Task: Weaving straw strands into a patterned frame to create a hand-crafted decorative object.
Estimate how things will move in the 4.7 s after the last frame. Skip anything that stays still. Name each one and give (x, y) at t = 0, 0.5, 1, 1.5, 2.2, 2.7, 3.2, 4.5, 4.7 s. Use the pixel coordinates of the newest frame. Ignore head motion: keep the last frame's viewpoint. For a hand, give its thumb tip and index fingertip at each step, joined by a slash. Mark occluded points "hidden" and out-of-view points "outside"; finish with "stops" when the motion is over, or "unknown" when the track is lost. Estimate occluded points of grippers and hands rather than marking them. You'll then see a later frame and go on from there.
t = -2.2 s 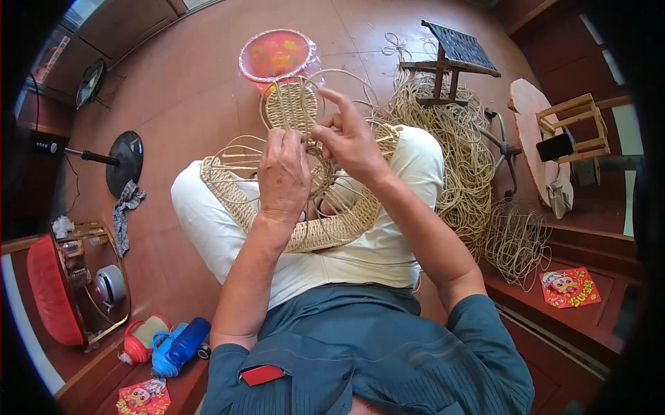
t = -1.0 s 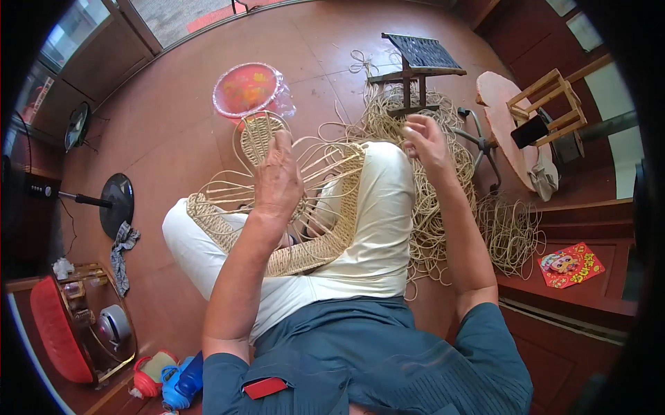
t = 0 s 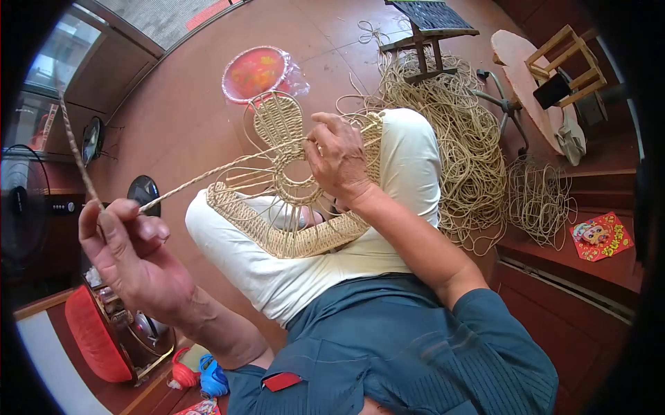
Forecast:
twisted straw strand: (187, 185) (339, 145) (325, 244) (311, 164) (259, 156) (266, 57) (263, 49) (256, 141) (257, 111)
left hand: (104, 221)/(96, 196) (308, 179)/(310, 171) (292, 263)/(310, 238) (297, 142)/(294, 99) (233, 175)/(229, 165) (237, 71)/(235, 64) (273, 125)/(240, 91) (238, 156)/(235, 150) (240, 128)/(240, 122)
right hand: (308, 144)/(313, 140) (310, 143)/(313, 135) (307, 146)/(307, 141) (312, 148)/(307, 139) (307, 162)/(297, 148) (302, 183)/(291, 142) (302, 173)/(291, 145) (297, 175)/(274, 154) (299, 174)/(274, 155)

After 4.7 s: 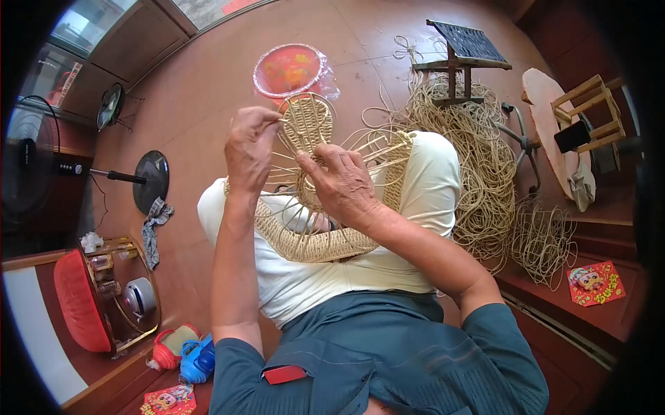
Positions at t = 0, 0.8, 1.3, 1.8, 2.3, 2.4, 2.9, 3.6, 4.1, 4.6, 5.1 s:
twisted straw strand: (291, 109) (278, 193) (216, 185) (258, 115) (269, 111) (269, 111) (272, 112) (274, 123) (232, 190) (355, 116) (321, 97)
left hand: (271, 122)/(272, 116) (251, 187)/(243, 151) (152, 188)/(151, 178) (192, 144)/(220, 138) (285, 140)/(272, 123) (283, 145)/(271, 121) (284, 145)/(275, 120) (281, 159)/(279, 132) (153, 234)/(145, 171) (303, 153)/(297, 152) (304, 152)/(305, 147)
right hand: (322, 179)/(301, 156) (303, 177)/(292, 163) (297, 167)/(297, 164) (300, 159)/(303, 156) (298, 167)/(302, 163) (299, 168)/(302, 162) (300, 167)/(301, 161) (297, 170)/(301, 160) (304, 153)/(308, 147) (312, 131)/(321, 128) (293, 122)/(296, 114)

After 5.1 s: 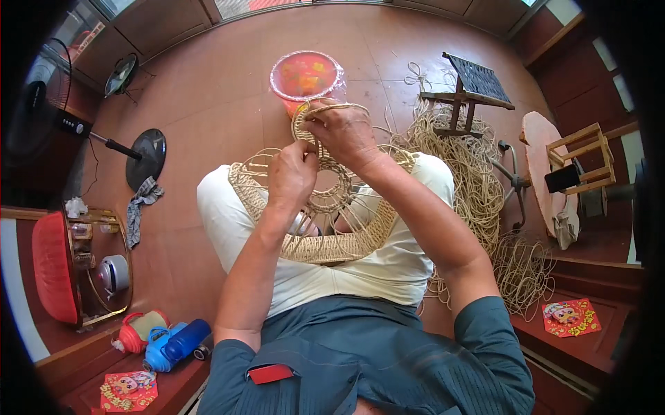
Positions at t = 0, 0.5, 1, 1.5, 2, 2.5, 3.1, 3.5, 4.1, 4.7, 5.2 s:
twisted straw strand: (338, 106) (312, 108) (311, 119) (363, 133) (368, 94) (325, 96) (391, 126) (407, 135) (357, 119) (298, 150) (309, 129)
left hand: (311, 154)/(312, 150) (316, 162)/(320, 154) (315, 163)/(316, 155) (322, 158)/(328, 152) (329, 146)/(326, 144) (328, 154)/(326, 153) (340, 160)/(345, 156) (344, 152)/(347, 143) (345, 143)/(343, 134) (270, 138)/(261, 118) (291, 116)/(282, 106)
right hand: (307, 124)/(311, 117) (325, 137)/(328, 128) (327, 139)/(330, 125) (391, 140)/(393, 133) (378, 129)/(373, 120) (334, 137)/(337, 93) (429, 149)/(424, 135) (456, 143)/(455, 136) (412, 142)/(418, 125) (351, 152)/(355, 149) (345, 155)/(348, 152)

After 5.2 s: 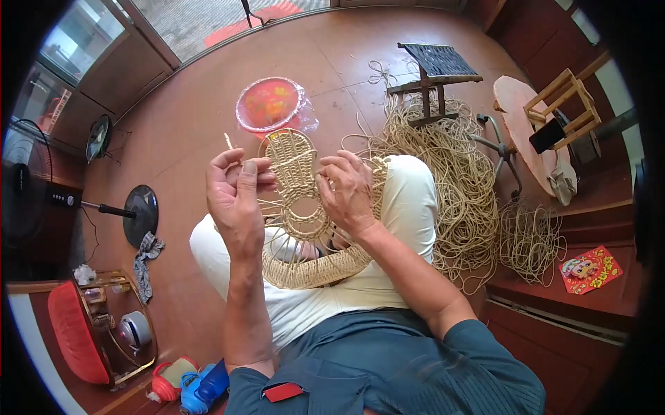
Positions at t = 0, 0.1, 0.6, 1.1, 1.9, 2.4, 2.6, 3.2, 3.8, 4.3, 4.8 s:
twisted straw strand: (272, 166) (284, 163) (289, 151) (278, 131) (266, 176) (264, 200) (259, 178) (264, 124) (279, 118) (279, 167) (266, 155)
left hand: (251, 160)/(243, 150) (264, 159)/(256, 150) (294, 171)/(280, 132) (308, 179)/(317, 136) (309, 186)/(321, 153) (258, 207)/(254, 207) (244, 181)/(235, 184) (263, 149)/(253, 128) (290, 168)/(277, 118) (280, 186)/(270, 161) (251, 163)/(251, 157)
right hand: (320, 177)/(321, 174) (317, 180)/(318, 175) (315, 179)/(316, 178) (316, 177)/(320, 172) (319, 180)/(321, 152) (312, 195)/(301, 182) (307, 201)/(298, 182) (301, 207)/(297, 172) (306, 203)/(298, 176) (311, 200)/(301, 176) (302, 211)/(284, 185)

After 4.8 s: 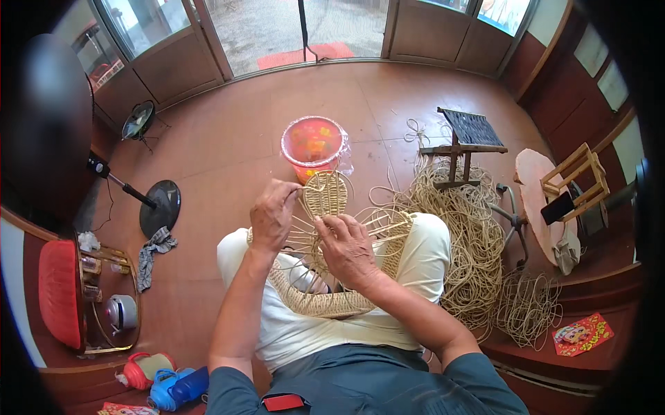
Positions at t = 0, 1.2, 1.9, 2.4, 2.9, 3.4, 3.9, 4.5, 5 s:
twisted straw strand: (310, 189) (310, 191) (293, 217) (281, 193) (295, 170) (319, 179) (351, 210) (325, 193) (304, 177)
left hand: (295, 192)/(296, 187) (308, 204)/(304, 181) (303, 238)/(300, 222) (273, 176)/(272, 164) (288, 194)/(274, 177) (312, 197)/(304, 185) (334, 225)/(329, 219) (318, 215)/(315, 214) (319, 213)/(321, 211)
right hand: (329, 246)/(319, 219) (325, 239)/(318, 221) (316, 234)/(319, 224) (315, 222)/(323, 216) (316, 228)/(317, 225) (321, 227)/(321, 220) (323, 230)/(324, 220) (330, 202)/(339, 199) (321, 197)/(327, 190)

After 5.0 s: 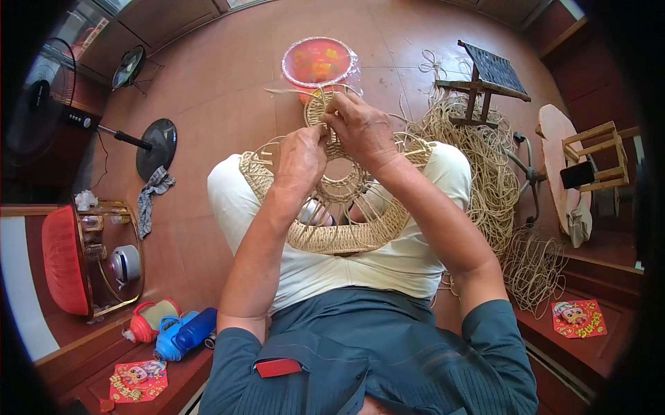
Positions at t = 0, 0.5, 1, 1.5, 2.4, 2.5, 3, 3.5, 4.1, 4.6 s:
twisted straw strand: (306, 93) (309, 94) (311, 90) (313, 89) (307, 103) (308, 107) (383, 132) (359, 104) (337, 87) (392, 134)
left hand: (324, 135)/(326, 133) (327, 140)/(334, 136) (334, 137)/(333, 137) (337, 143)/(336, 137) (339, 143)/(335, 138) (336, 148)/(333, 139) (331, 144)/(332, 134) (340, 133)/(337, 131) (338, 140)/(338, 136) (359, 139)/(359, 135)
right hand: (326, 117)/(333, 109) (344, 118)/(344, 105) (338, 126)/(346, 105) (341, 122)/(345, 109) (333, 134)/(347, 134) (337, 126)/(347, 124) (381, 132)/(372, 143) (362, 113)/(358, 96) (355, 125)/(360, 86) (386, 139)/(394, 127)

